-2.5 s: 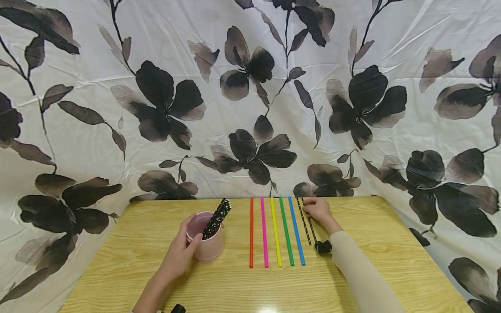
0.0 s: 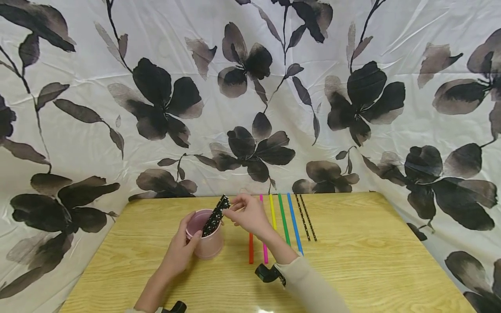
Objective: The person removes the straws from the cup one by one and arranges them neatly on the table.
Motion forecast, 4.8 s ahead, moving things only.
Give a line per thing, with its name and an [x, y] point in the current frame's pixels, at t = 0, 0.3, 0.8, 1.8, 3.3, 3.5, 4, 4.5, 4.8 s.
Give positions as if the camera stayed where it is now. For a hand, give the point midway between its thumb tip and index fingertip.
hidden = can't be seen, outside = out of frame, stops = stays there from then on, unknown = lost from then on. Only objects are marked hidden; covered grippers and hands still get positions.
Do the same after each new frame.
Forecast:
black patterned paper straw: hidden hidden [215, 220] [253, 193] [300, 195] [304, 197] [310, 202] [316, 210] [317, 214]
right hand: [220, 206] [220, 208] [215, 207] [246, 165] [288, 176] [293, 177] [298, 185] [302, 194] [302, 198]

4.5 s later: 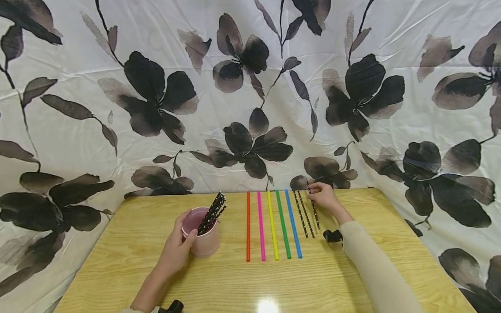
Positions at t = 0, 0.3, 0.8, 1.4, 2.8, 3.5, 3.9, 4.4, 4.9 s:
right hand: [300, 191] [300, 195] [298, 198] [297, 199] [298, 200] [295, 193] [265, 186] [230, 203] [220, 207]

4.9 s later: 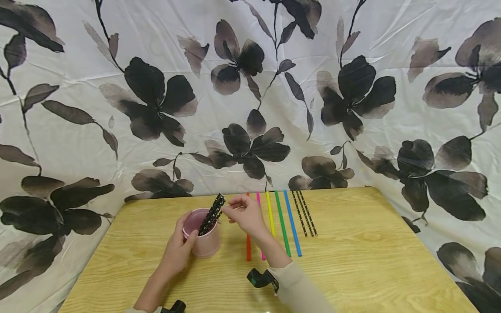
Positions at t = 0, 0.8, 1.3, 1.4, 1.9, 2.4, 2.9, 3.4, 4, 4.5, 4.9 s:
black patterned paper straw: hidden [213, 220] [213, 219] [215, 216] [252, 203] [283, 196] [307, 192] [311, 200] [318, 207] [317, 209] [315, 212]
right hand: [220, 206] [213, 209] [211, 213] [213, 206] [246, 172] [270, 176] [296, 175] [302, 182] [305, 190] [303, 197] [301, 202]

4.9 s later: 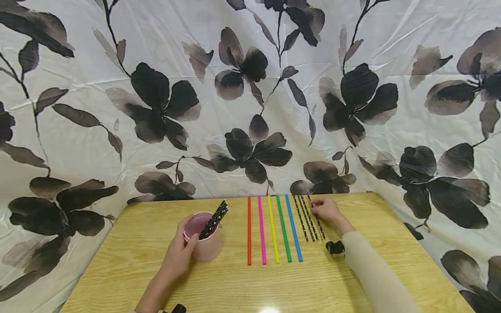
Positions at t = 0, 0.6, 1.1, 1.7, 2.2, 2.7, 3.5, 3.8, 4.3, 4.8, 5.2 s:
right hand: [303, 206] [302, 207] [301, 207] [300, 207] [300, 206] [300, 207] [302, 204] [298, 200] [265, 193] [230, 210] [218, 214]

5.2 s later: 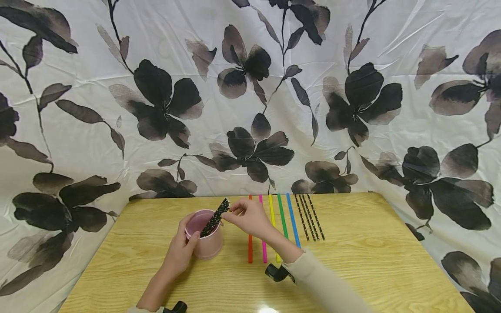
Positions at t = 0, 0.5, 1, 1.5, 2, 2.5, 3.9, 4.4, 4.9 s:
black patterned paper straw: hidden hidden [215, 218] [218, 215] [248, 200] [280, 196] [328, 209] [327, 212] [326, 214]
right hand: [220, 213] [220, 210] [215, 208] [215, 205] [243, 171] [273, 176] [312, 192] [310, 197] [309, 201]

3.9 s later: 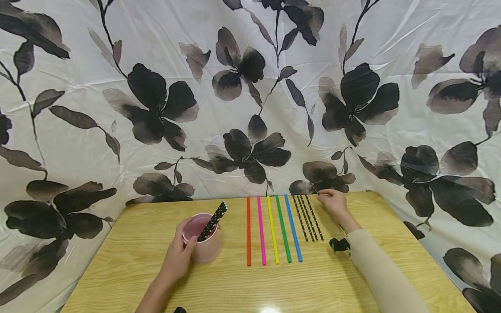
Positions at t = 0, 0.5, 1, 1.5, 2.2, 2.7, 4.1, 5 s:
black patterned paper straw: [326, 210] [325, 213] [325, 214] [323, 215] [319, 216] [319, 217] stops
right hand: [310, 193] [308, 198] [308, 201] [306, 202] [304, 204] [304, 205] [304, 205] [297, 197]

